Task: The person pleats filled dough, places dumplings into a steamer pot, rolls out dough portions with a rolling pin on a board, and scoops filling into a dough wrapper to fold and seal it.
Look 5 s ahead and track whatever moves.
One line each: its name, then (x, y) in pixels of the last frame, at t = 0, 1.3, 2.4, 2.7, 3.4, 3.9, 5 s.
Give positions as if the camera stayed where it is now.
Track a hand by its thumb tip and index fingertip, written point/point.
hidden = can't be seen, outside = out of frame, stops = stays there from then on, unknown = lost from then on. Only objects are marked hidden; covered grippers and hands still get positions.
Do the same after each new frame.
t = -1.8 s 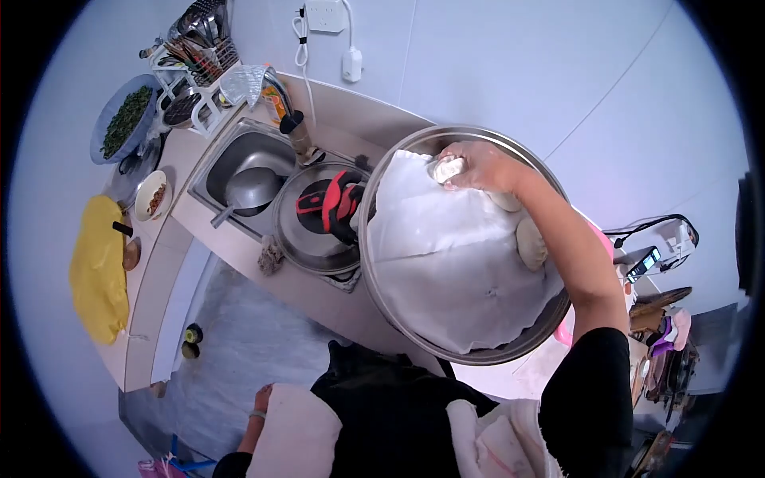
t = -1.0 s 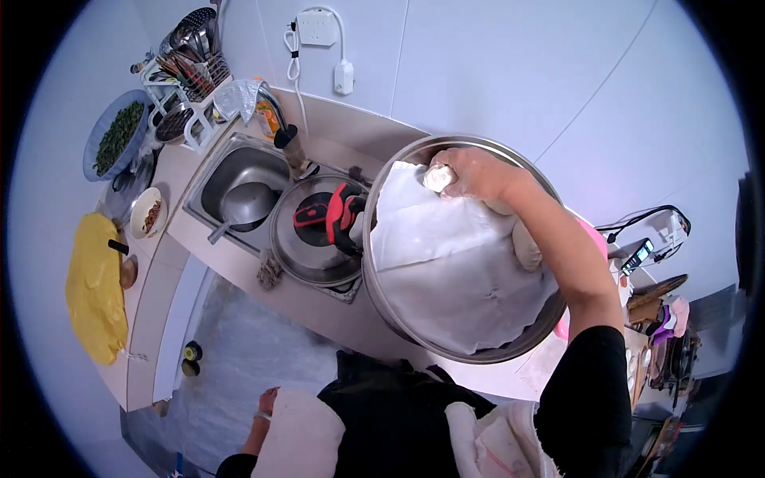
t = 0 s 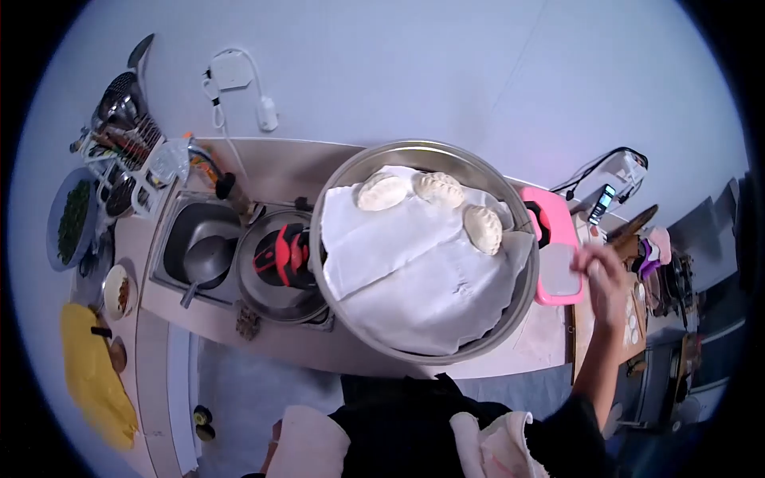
left hand: (295, 418)/(292, 416) (437, 386)/(428, 384) (567, 366)/(561, 365) (584, 367)/(579, 366) (562, 378)/(557, 378) (629, 348)/(632, 333) (627, 332)/(628, 318)
right hand: (589, 266)/(582, 248) outside/(632, 468) unknown

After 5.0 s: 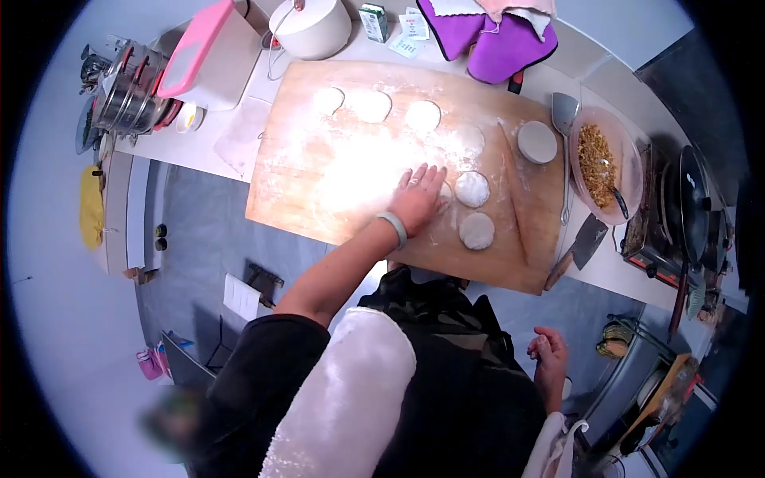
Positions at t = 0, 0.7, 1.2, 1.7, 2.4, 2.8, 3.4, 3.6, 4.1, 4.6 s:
round dough piece: (438, 196) (382, 181) (386, 189) (383, 181) (369, 180) stops
wooden rolling pin: (513, 191) (513, 191) (513, 191) (500, 216) (393, 184) (377, 194) (399, 168) (401, 167) (363, 195) (369, 195)
left hand: (444, 208)/(444, 171) (382, 179)/(368, 162) (395, 213)/(394, 169) (398, 225)/(399, 180) (370, 186)/(376, 143) (341, 205)/(358, 164) (365, 168)/(380, 123) (352, 169)/(363, 124) (329, 203)/(347, 164) (329, 197)/(345, 159)
right hand: (541, 336)/(536, 330) (526, 323)/(520, 318) (527, 222)/(538, 207) (491, 225)/(501, 214) (417, 214)/(423, 203) (402, 229)/(411, 214) (421, 203)/(427, 209) (416, 210)/(424, 209) (372, 233)/(381, 217) (392, 236)/(397, 219)

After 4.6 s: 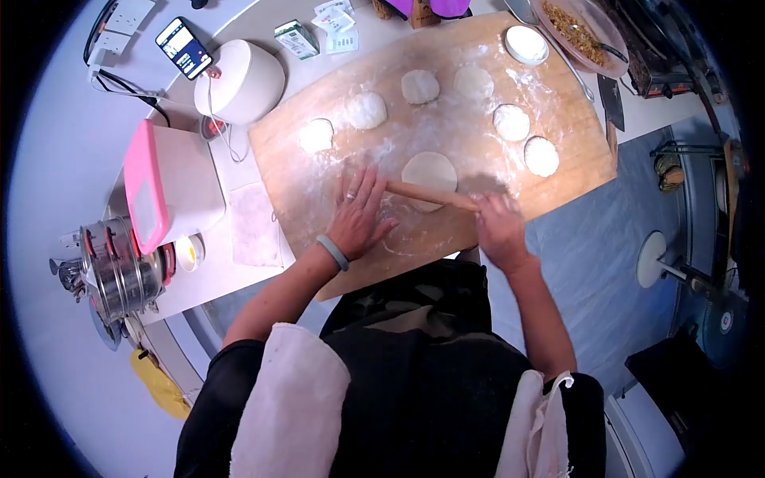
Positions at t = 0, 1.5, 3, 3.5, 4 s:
wooden rolling pin: (430, 195) (434, 217) (398, 210) (401, 208) (386, 171)
left hand: (392, 225)/(383, 177) (401, 246)/(389, 201) (371, 241)/(348, 202) (374, 239)/(359, 196) (348, 180)/(327, 145)
right hand: (481, 215)/(475, 197) (484, 219)/(477, 206) (450, 205)/(443, 187) (447, 205)/(441, 182) (430, 174)/(434, 160)

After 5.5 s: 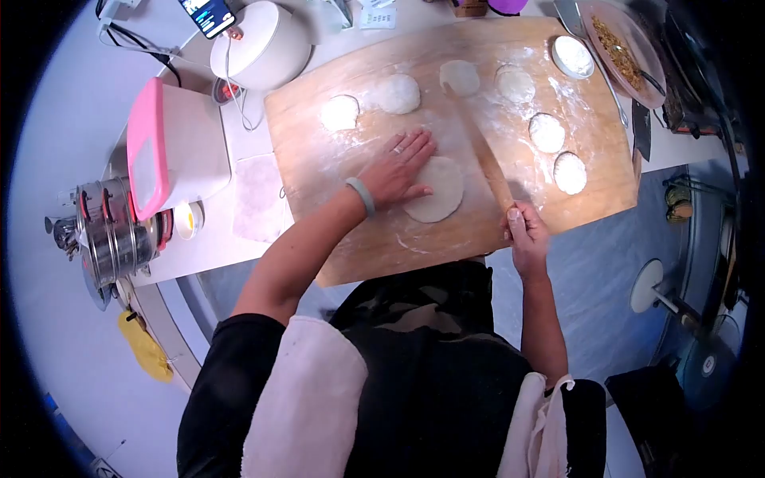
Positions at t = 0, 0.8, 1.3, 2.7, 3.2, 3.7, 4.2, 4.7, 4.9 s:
round dough piece: (432, 189) (435, 184) (435, 184) (435, 184) (435, 184) (435, 184) (434, 192) (445, 192) (455, 198)
wooden rolling pin: (486, 159) (412, 163) (410, 207) (428, 200) (443, 158) (445, 174) (444, 161) (497, 158) (508, 164)
left hand: (429, 193)/(427, 141) (436, 156)/(439, 171) (345, 151)/(353, 157) (405, 222)/(390, 174) (418, 182)/(403, 130) (409, 207)/(403, 159) (421, 234)/(423, 191) (419, 193)/(413, 155) (420, 181)/(410, 162)
right hand: (511, 210)/(503, 209) (448, 233)/(449, 219) (458, 240)/(458, 221) (476, 208)/(473, 188) (488, 176)/(487, 153) (484, 195)/(485, 180) (488, 169)/(483, 196) (522, 202)/(529, 197) (530, 209)/(540, 200)

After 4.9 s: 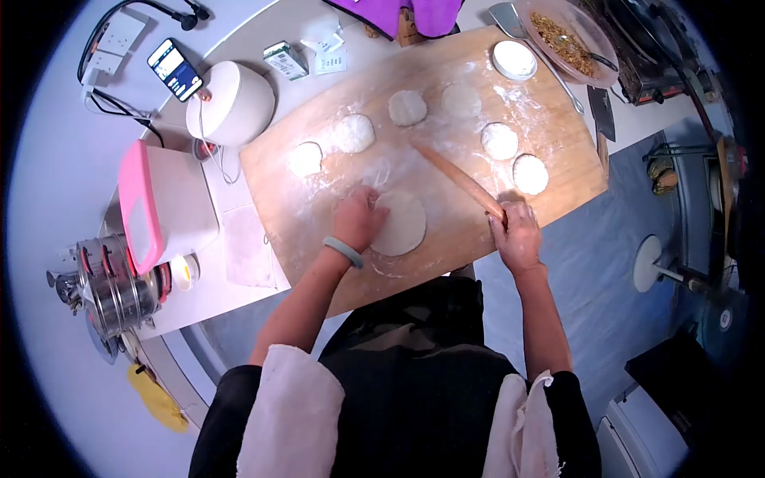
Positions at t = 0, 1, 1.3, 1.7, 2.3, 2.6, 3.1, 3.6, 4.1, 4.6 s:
round dough piece: (396, 222) (432, 220) (405, 202) (415, 198) (532, 189) (539, 198) (565, 136) (611, 117) (617, 122) (604, 91)
wooden rolling pin: (460, 179) (553, 127) stops
metal spoon with black handle: (594, 56) (594, 56) (594, 56) (594, 56) (593, 49) (572, 46) (587, 67) (581, 64) (578, 33) (584, 40)
left hand: (384, 211)/(373, 195) (443, 279)/(455, 254) (369, 188)/(411, 182) (386, 170)/(418, 151) (500, 186)/(491, 166) (487, 203)/(490, 172) (511, 136)/(520, 112) (567, 121)/(566, 98) (573, 126)/(573, 102) (572, 79)/(583, 75)
right hand: (494, 217)/(502, 207) (487, 212)/(442, 194) (407, 234)/(396, 204) (547, 213)/(547, 194) (619, 66)/(612, 59) (597, 60)/(591, 58) (607, 60)/(602, 60) (600, 58)/(595, 59) (598, 33)/(594, 33) (607, 47)/(603, 46)

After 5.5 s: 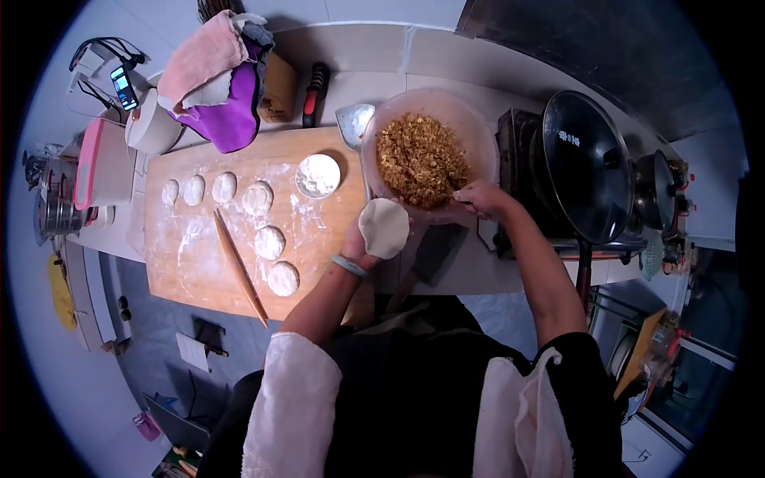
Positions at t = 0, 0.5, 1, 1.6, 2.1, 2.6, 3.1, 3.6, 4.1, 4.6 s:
round dough piece: (384, 227) (372, 214) (384, 180) (431, 150) (429, 158) (407, 161) (393, 162) (413, 162) (423, 162) (421, 160)
metal spoon with black handle: (451, 188) (454, 186) (457, 195) (456, 163) (455, 171) (481, 172) (466, 182) (478, 182) (441, 177) (480, 173)
left hand: (371, 202)/(397, 203) (355, 194)/(378, 186) (361, 159)/(382, 154) (412, 128)/(434, 124) (413, 139)/(432, 132) (387, 136)/(411, 131) (371, 137)/(393, 131) (393, 138)/(416, 133) (404, 139)/(422, 136) (404, 137)/(425, 129)
right hand: (453, 194)/(454, 206) (459, 193)/(451, 199) (461, 198)/(451, 199) (448, 198)/(457, 175) (451, 203)/(456, 182) (474, 186)/(475, 179) (463, 189)/(461, 195) (472, 202)/(467, 189) (438, 219)/(442, 192) (477, 209)/(478, 184)

